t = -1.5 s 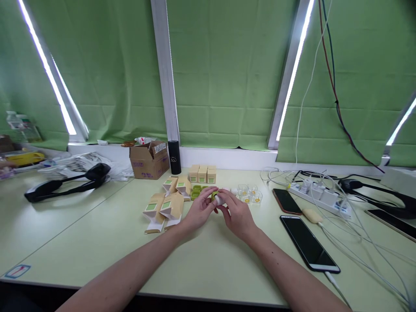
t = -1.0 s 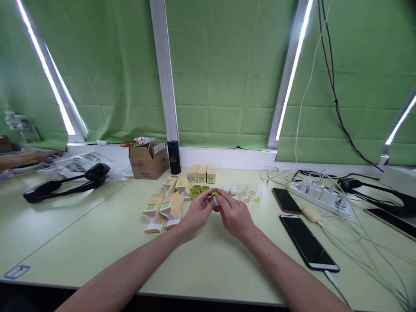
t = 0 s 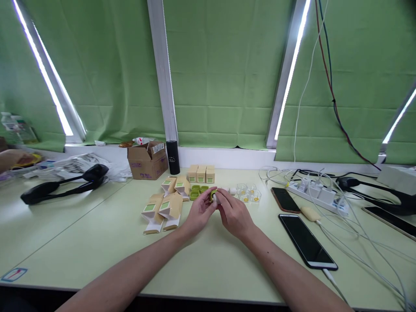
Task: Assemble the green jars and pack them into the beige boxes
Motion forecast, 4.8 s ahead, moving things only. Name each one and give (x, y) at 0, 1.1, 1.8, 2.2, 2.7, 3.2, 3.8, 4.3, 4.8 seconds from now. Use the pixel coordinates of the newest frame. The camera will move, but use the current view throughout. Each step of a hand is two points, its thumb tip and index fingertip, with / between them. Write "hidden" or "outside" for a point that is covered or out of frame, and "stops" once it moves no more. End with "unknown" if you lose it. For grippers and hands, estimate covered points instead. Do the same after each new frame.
green jar lid: (212, 196) (214, 193) (217, 199) (212, 192) (206, 186) stops
white inner cup: (216, 198) (215, 199) hidden hidden hidden (208, 190) stops
clear jar base: (244, 198) (244, 198) hidden hidden hidden (214, 213) (215, 204) (218, 203) (216, 199)
left hand: (218, 202)/(217, 189) (215, 196)/(217, 192) (211, 204)/(222, 196) (212, 198)/(211, 187) (206, 189)/(204, 187) stops
right hand: (221, 204)/(214, 191) (220, 204)/(219, 190) (223, 196)/(226, 193) (236, 193)/(235, 192) (235, 201)/(231, 202) (221, 219)/(217, 197) (217, 210)/(217, 199) (228, 210)/(213, 203) (223, 198)/(220, 193)

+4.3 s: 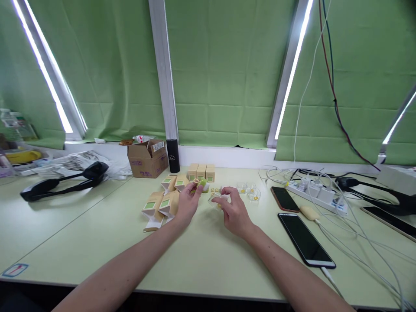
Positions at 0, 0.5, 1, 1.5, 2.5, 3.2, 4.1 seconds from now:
green jar lid: (202, 184) (204, 184) (211, 189) (214, 193) (218, 190) (219, 190) (224, 189)
white inner cup: (205, 188) (207, 188) (213, 194) (216, 197) hidden hidden (224, 195)
left hand: (204, 184)/(203, 186) (205, 185)/(205, 187) (211, 189)/(210, 194) (213, 193)/(213, 196) (220, 203)/(213, 189) (219, 204)/(213, 189) (211, 197)/(211, 188)
right hand: (227, 209)/(213, 201) (223, 196)/(220, 191) (218, 202)/(219, 194) (219, 201)/(219, 194) (222, 198)/(224, 186) (222, 196)/(223, 185) (231, 189)/(226, 187)

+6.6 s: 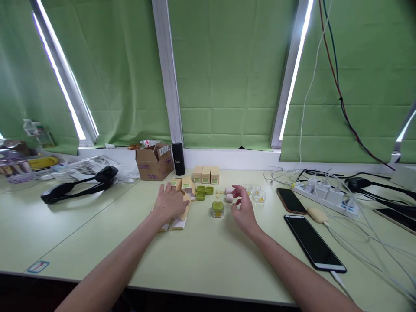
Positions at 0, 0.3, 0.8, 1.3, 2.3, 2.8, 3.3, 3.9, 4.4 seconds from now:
beige box with green label: (181, 212) (180, 208) (226, 179) (235, 183) (223, 199) (228, 187) (223, 189) stops
left hand: (189, 200)/(180, 201) (187, 196)/(180, 189) (224, 189)/(223, 171) (229, 205)/(234, 179) (211, 199)/(214, 196) (221, 199)/(215, 180) (216, 191)/(212, 182) (219, 200)/(221, 190) (216, 195)/(218, 186)
right hand: (235, 207)/(233, 188) (233, 204)/(232, 187) (227, 194)/(227, 186) (230, 195)/(228, 187) (234, 205)/(229, 204) (232, 197)/(233, 183) (229, 198)/(228, 188) (233, 194)/(227, 189) (228, 200)/(226, 186)

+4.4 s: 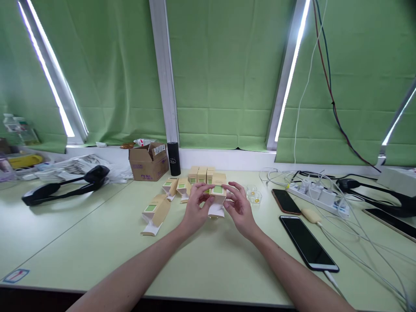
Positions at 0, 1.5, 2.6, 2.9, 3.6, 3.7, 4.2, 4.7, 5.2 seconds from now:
green jar lid: hidden (214, 209) (214, 209) (214, 209) (214, 209) (214, 209) (214, 208) (225, 206) (234, 190)
clear jar base: (214, 216) (214, 216) (214, 216) (214, 216) (214, 216) (214, 216) (213, 215) (225, 213) (231, 196)
beige box with green label: (218, 190) (218, 189) (218, 191) (216, 190) (203, 181) (203, 186) (202, 191) (213, 205) (212, 205)
left hand: (213, 196)/(214, 187) (215, 199)/(212, 186) (216, 199)/(213, 188) (215, 198)/(212, 190) (208, 191)/(203, 183) (205, 189)/(195, 180) (203, 193)/(197, 184) (210, 209)/(209, 195) (209, 196)/(211, 196)
right hand: (225, 202)/(223, 187) (225, 200)/(222, 188) (224, 200)/(221, 189) (224, 199)/(220, 190) (215, 220)/(210, 196) (217, 218)/(209, 198) (221, 215)/(216, 200) (229, 213)/(225, 205) (233, 195)/(234, 187)

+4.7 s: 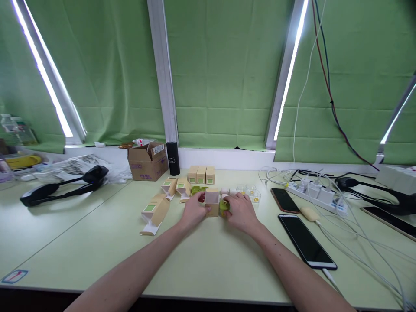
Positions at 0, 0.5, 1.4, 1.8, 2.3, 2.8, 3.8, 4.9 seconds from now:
green jar lid: (224, 205) (232, 189) (224, 192) (220, 200) (218, 203) (217, 206) (218, 208) (218, 209)
clear jar base: (224, 212) (230, 195) (224, 199) (219, 206) (216, 208) hidden hidden hidden
beige box with green label: (212, 205) (211, 205) (217, 214) stops
left hand: (209, 209)/(208, 194) (208, 196)/(210, 195) (208, 203)/(215, 190) (206, 206)/(214, 191) (207, 206)/(213, 190) (207, 206)/(213, 190) (207, 206)/(214, 190) (213, 203)/(213, 190)
right hand: (228, 213)/(224, 204) (232, 194)/(233, 186) (226, 200)/(227, 191) (224, 207)/(221, 198) (223, 211)/(219, 204) (221, 202)/(218, 204) (221, 203)/(217, 206) (224, 199)/(226, 194)

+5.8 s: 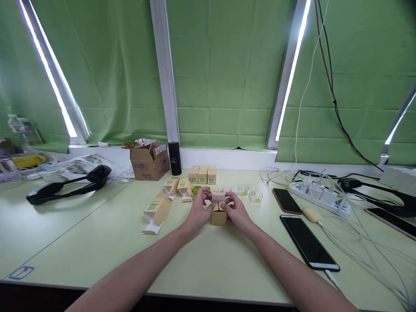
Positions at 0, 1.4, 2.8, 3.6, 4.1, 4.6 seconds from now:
beige box with green label: (219, 215) (218, 215) (220, 209) (220, 209) (222, 207) (225, 208)
left hand: (214, 204)/(211, 194) (214, 207)/(214, 209) (204, 197)/(207, 197) (204, 199)/(207, 196) (208, 197)/(206, 194) (220, 214)/(230, 196)
right hand: (221, 204)/(223, 198) (227, 209)/(226, 211) (235, 206)/(231, 197) (237, 203)/(233, 192) (235, 212)/(232, 210) (234, 210)/(232, 212)

